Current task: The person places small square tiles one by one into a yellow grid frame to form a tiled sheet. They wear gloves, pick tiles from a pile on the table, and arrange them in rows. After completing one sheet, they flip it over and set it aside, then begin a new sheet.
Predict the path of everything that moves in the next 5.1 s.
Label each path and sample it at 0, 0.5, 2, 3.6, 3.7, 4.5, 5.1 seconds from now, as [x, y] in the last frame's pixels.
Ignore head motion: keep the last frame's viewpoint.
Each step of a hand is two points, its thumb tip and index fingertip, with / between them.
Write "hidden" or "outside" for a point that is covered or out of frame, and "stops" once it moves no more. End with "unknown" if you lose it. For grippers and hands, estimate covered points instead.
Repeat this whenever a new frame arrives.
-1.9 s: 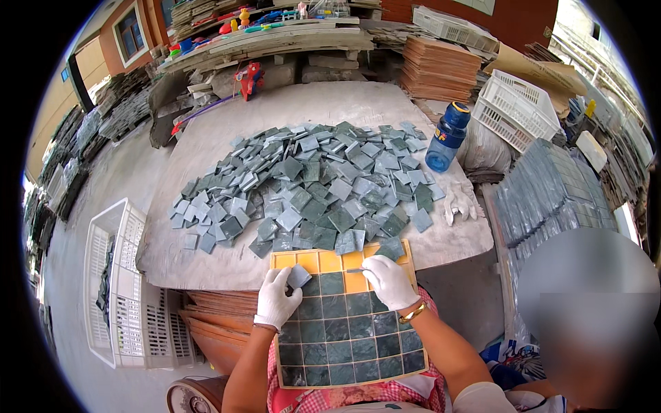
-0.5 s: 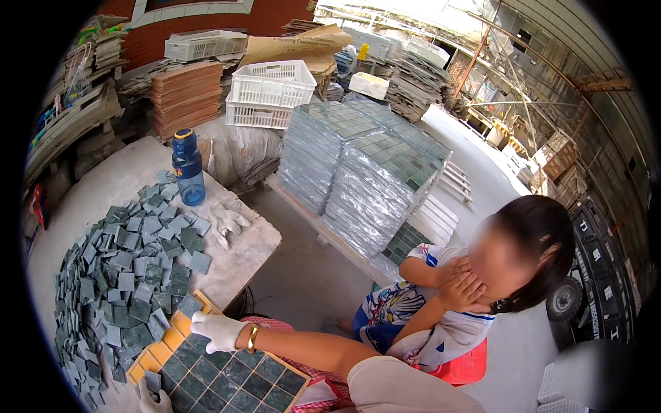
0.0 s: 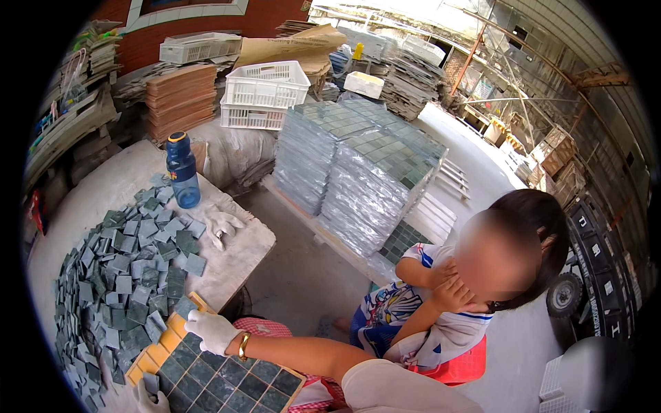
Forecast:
green square tile: [185, 307] [185, 307] [214, 318] hidden hidden [214, 324] [214, 324]
green square tile: hidden hidden [167, 324] [164, 325] [162, 323] [191, 315] [190, 317]
left hand: [152, 395]/[140, 380] [161, 383]/[144, 369] [168, 392]/[150, 379] [169, 389]/[151, 377] stops
right hand: [205, 347]/[194, 333] [208, 347]/[200, 333] [216, 306]/[211, 303] [174, 325]/[161, 308] [171, 323]/[158, 307] [196, 314]/[183, 306] [188, 317]/[182, 304]

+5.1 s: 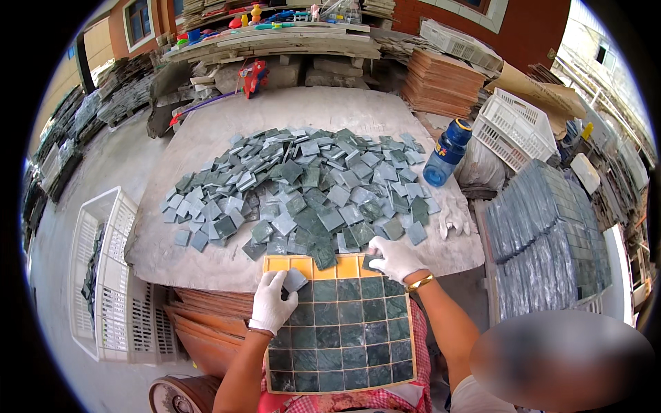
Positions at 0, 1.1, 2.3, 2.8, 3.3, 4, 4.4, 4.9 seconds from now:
gray-green square tile: [294, 280] hidden [333, 340] [342, 343] [344, 346] [327, 347] hidden hidden
green square tile: [372, 262] [390, 262] stops
left hand: [295, 294]/[289, 273] [355, 266]/[353, 252] [327, 339]/[334, 329] [340, 346]/[340, 334] [342, 348]/[338, 337] [314, 339]/[327, 338] [97, 263]/[105, 256] [295, 280]/[292, 266]
right hand: [373, 262]/[375, 248] [423, 315]/[427, 310] [373, 271]/[378, 252] [361, 323]/[352, 322] [353, 337]/[354, 332] [350, 335]/[345, 327] [374, 328]/[370, 321] [327, 266]/[321, 248]

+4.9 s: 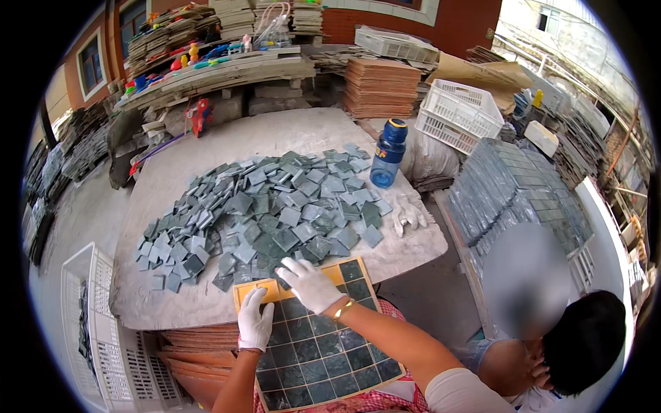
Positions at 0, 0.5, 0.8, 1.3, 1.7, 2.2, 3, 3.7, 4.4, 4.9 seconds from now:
green square tile: [285, 277] [308, 271] [331, 271] stops
green square tile: hidden hidden hidden hidden hidden hidden [284, 271] [315, 282] stops
green square tile: hidden hidden hidden hidden hidden hidden hidden [322, 247] [293, 287] [293, 287]
left hand: [269, 304]/[263, 291] [259, 306]/[257, 295] [270, 306]/[266, 296] [259, 304]/[257, 293] [251, 302]/[249, 289] [259, 307]/[256, 295] [276, 305]/[272, 295] [274, 306]/[271, 296] [271, 305]/[270, 297] [267, 303]/[267, 296]
right hand: [295, 285]/[286, 269] [308, 283]/[304, 262] [336, 281]/[332, 262] [325, 282]/[322, 269] [319, 279]/[317, 274] [321, 293]/[322, 290] [294, 281]/[291, 260] [320, 273]/[328, 250] [302, 295]/[297, 276] [291, 248]/[302, 231]

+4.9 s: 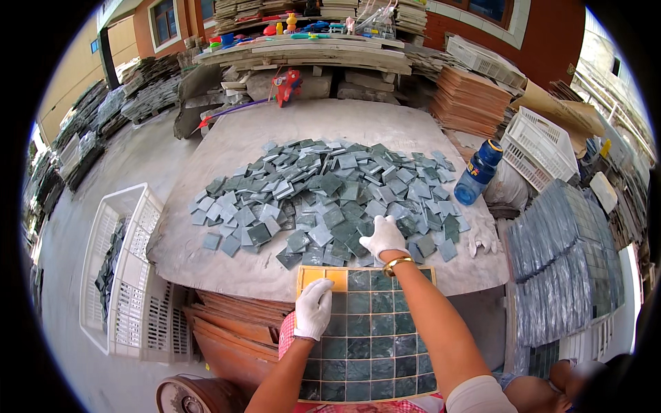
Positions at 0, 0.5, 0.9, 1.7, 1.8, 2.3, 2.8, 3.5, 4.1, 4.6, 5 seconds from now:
yellow grid frame: [370, 336] [374, 336] [375, 336] [373, 336] [375, 337] [366, 337] [350, 318] [356, 321] [361, 339] [365, 335] [372, 336]
green square tile: [368, 228] [360, 240] [335, 280] stops
left hand: [326, 290]/[327, 283] [313, 288]/[314, 281] [315, 288]/[316, 280] [295, 291]/[290, 273] [297, 291]/[290, 273] [342, 294]/[321, 269] [337, 292]/[333, 265] [353, 314]/[347, 283] [324, 371]/[308, 343] [320, 392]/[297, 364] [316, 394]/[292, 366]
right hand: [362, 241]/[376, 227] [360, 254]/[367, 232] [340, 290]/[336, 272] [318, 287]/[317, 264] [317, 288]/[313, 269] [391, 283]/[408, 263] [364, 295]/[384, 269] [391, 300]/[415, 277] [384, 345]/[400, 312] [304, 342]/[303, 309] [399, 318]/[407, 286]

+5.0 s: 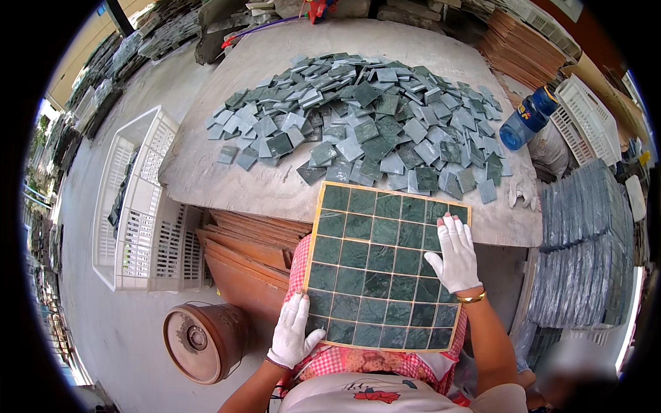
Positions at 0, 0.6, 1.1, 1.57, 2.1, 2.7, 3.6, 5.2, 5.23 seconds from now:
yellow grid frame: [391, 272] [382, 267] [373, 272] [373, 269] [381, 267] [388, 271] [414, 266] stops
orange backing board: [246, 279] [246, 279] [246, 279] [251, 286] [239, 284] [238, 284] [224, 309] [224, 180] [243, 185]
left hand: [323, 331]/[302, 296] [263, 295]/[267, 283] [255, 299]/[257, 294] [265, 275]/[265, 289] [254, 278]/[249, 285] [251, 283]/[239, 271] [222, 304]/[213, 307] [204, 256]/[190, 223] [207, 254]/[193, 221]
right hand: [425, 257]/[440, 222] [320, 331]/[317, 290] [365, 255]/[371, 216] [435, 254]/[446, 228] [441, 254]/[457, 233] [453, 258]/[465, 239] [481, 279]/[484, 270] [307, 263]/[298, 235] [316, 260]/[305, 236]

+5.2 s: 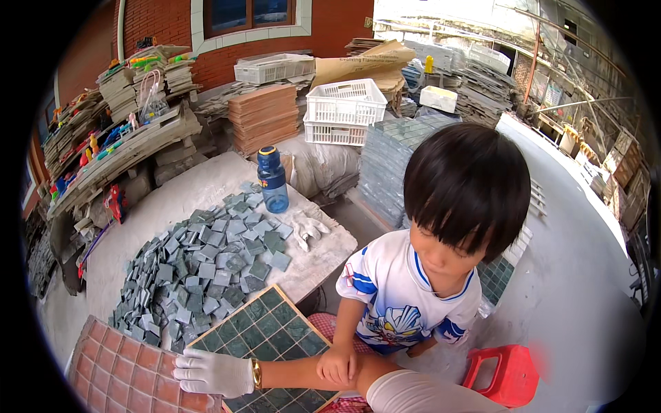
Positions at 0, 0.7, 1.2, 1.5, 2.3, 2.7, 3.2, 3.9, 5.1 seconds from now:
yellow grid frame: [264, 351] [264, 351] hidden hidden hidden hidden [218, 343] [254, 374] [251, 375]
orange backing board: [132, 374] [243, 370] [269, 365] [265, 368] [268, 369] [269, 370] [223, 364] [205, 408] outside
left hand: outside/[140, 412] outside outside [222, 404]/[227, 403] [226, 395]/[232, 390] [229, 397]/[232, 391] [166, 384]/[164, 371] [201, 403]/[198, 392] [194, 366]/[178, 352]
right hand: [207, 394]/[187, 384] [315, 360]/[315, 365] [350, 350]/[355, 346] [343, 341]/[350, 332] [323, 337]/[314, 335] [322, 340]/[312, 338] [277, 294]/[275, 288] [283, 309]/[277, 306] [261, 312]/[251, 293]

